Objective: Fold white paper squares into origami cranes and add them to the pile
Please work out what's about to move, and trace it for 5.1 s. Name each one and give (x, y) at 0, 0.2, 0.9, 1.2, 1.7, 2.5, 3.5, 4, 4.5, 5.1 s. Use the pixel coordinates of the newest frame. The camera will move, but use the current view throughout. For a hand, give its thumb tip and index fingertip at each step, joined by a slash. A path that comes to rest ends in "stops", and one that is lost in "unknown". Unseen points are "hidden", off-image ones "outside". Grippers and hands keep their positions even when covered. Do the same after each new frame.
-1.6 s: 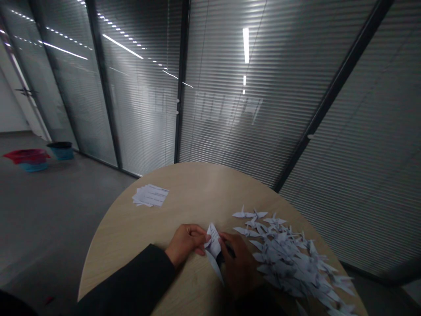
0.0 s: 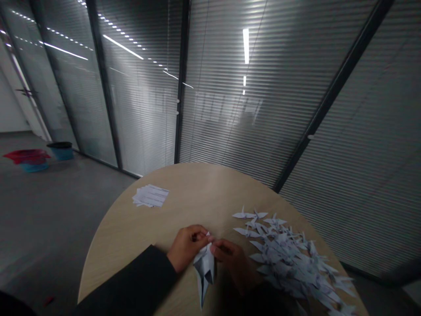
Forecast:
white folded origami paper: (205, 262) (203, 247) (210, 248) (212, 252) (211, 264) (207, 269) (219, 237) (210, 230) (213, 232) (215, 232)
left hand: (214, 236)/(209, 240) (204, 221)/(198, 228) (209, 231)/(208, 232) (213, 240)/(212, 237) (215, 251)/(209, 252) (216, 240)/(209, 245) (214, 244)/(218, 225) (207, 223)/(207, 228) (209, 228)/(209, 218) (209, 234)/(211, 226)
right hand: (211, 245)/(210, 251) (217, 238)/(208, 234) (217, 239)/(214, 236) (217, 240)/(215, 240) (213, 248)/(213, 251) (211, 252)/(208, 255) (221, 243)/(219, 244) (235, 230)/(238, 223) (218, 239)/(219, 226) (221, 237)/(220, 228)

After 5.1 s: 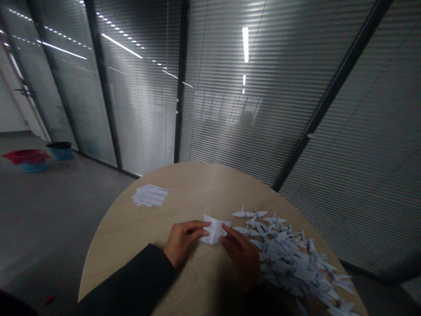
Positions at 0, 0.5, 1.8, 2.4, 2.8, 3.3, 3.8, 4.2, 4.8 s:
left hand: (209, 233)/(211, 225) (210, 232)/(211, 229) (215, 236)/(213, 230) (211, 233)/(209, 227) (213, 236)/(211, 229) (214, 237)/(211, 235) (215, 239)/(210, 238) (214, 236)/(210, 235) (212, 236)/(211, 220)
right hand: (221, 236)/(220, 226) (220, 237)/(216, 232) (221, 234)/(218, 235) (215, 238)/(213, 238) (215, 239)/(213, 237) (215, 239)/(215, 237) (215, 238)/(216, 237) (215, 238)/(215, 239) (215, 240)/(222, 230)

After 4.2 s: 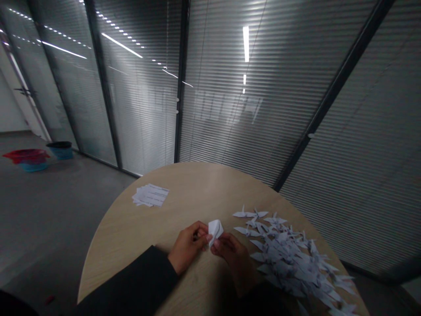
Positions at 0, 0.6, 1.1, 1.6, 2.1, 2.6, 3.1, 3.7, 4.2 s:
white folded origami paper: (215, 231) (215, 233) (213, 233) (217, 234) (217, 237) (212, 241) (213, 245) (212, 241) (212, 247)
left hand: (215, 236)/(210, 236) (212, 237)/(211, 220) (212, 237)/(213, 221) (213, 236)/(217, 230) (212, 238)/(218, 233) (212, 232)/(213, 234) (216, 238)/(218, 238) (217, 246)/(217, 231) (216, 247)/(219, 230)
right hand: (216, 239)/(215, 240) (215, 240)/(222, 231) (214, 241)/(221, 229) (220, 239)/(223, 230) (224, 238)/(222, 235) (220, 237)/(218, 241) (218, 238)/(216, 241) (220, 236)/(220, 230) (220, 238)/(216, 237)

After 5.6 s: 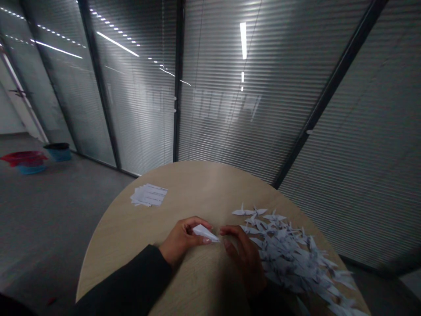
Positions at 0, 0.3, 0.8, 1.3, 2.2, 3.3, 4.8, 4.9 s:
white folded origami paper: (205, 233) (206, 235) (206, 237) (205, 235) (207, 233) (208, 242) (213, 243) (214, 242)
left hand: (212, 245)/(209, 229) (212, 246)/(212, 231) (213, 245)/(213, 235) (212, 240)/(210, 234) (211, 238)/(212, 229) (212, 233)/(218, 229) (214, 238)/(214, 233) (214, 239)/(215, 235)
right hand: (226, 239)/(222, 232) (223, 239)/(217, 241) (219, 243)/(216, 247) (221, 246)/(217, 240) (221, 238)/(219, 234) (224, 235)/(221, 240) stops

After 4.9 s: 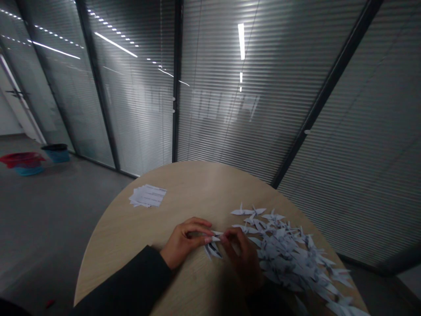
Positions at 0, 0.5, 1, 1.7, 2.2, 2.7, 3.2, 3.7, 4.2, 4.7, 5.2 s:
white folded origami paper: (212, 242) (209, 239) (209, 239) (212, 239) (210, 232) (210, 231) (211, 229) (211, 229) (211, 229) (211, 230) (213, 233)
right hand: (223, 235)/(223, 239) (221, 241)/(216, 237) (223, 242)/(214, 239) (222, 242)/(215, 243) (221, 240)/(217, 241) (218, 238)/(218, 240) (220, 241)/(216, 237) (222, 242)/(217, 236) (223, 241)/(221, 233) (221, 238)/(218, 231) (225, 241)/(216, 242)

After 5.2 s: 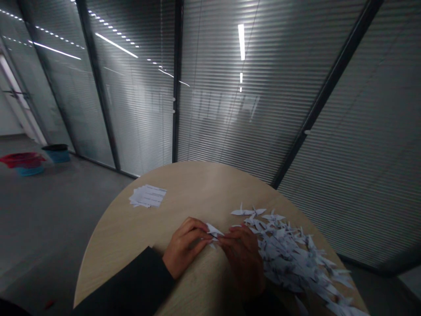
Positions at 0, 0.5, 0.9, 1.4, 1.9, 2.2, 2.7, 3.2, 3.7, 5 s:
white folded origami paper: (213, 233) (209, 242) (208, 238) (206, 241) (204, 242) (206, 239) (208, 237) (204, 232) (212, 252) (205, 240)
left hand: (211, 240)/(214, 239) (213, 243)/(209, 217) (208, 233)/(206, 216) (211, 239)/(211, 227) (211, 239)/(210, 226) (212, 238)/(205, 215) (210, 235)/(204, 220) (211, 232)/(211, 246) (221, 267)/(216, 270) (206, 228)/(199, 236)
right hand: (225, 241)/(216, 242) (223, 239)/(215, 237) (220, 238)/(214, 236) (212, 243)/(211, 243) (207, 249)/(205, 251) (208, 246)/(207, 249) (207, 246)/(208, 251) (216, 235)/(215, 248) (215, 241)/(214, 248) (204, 254)/(207, 243)

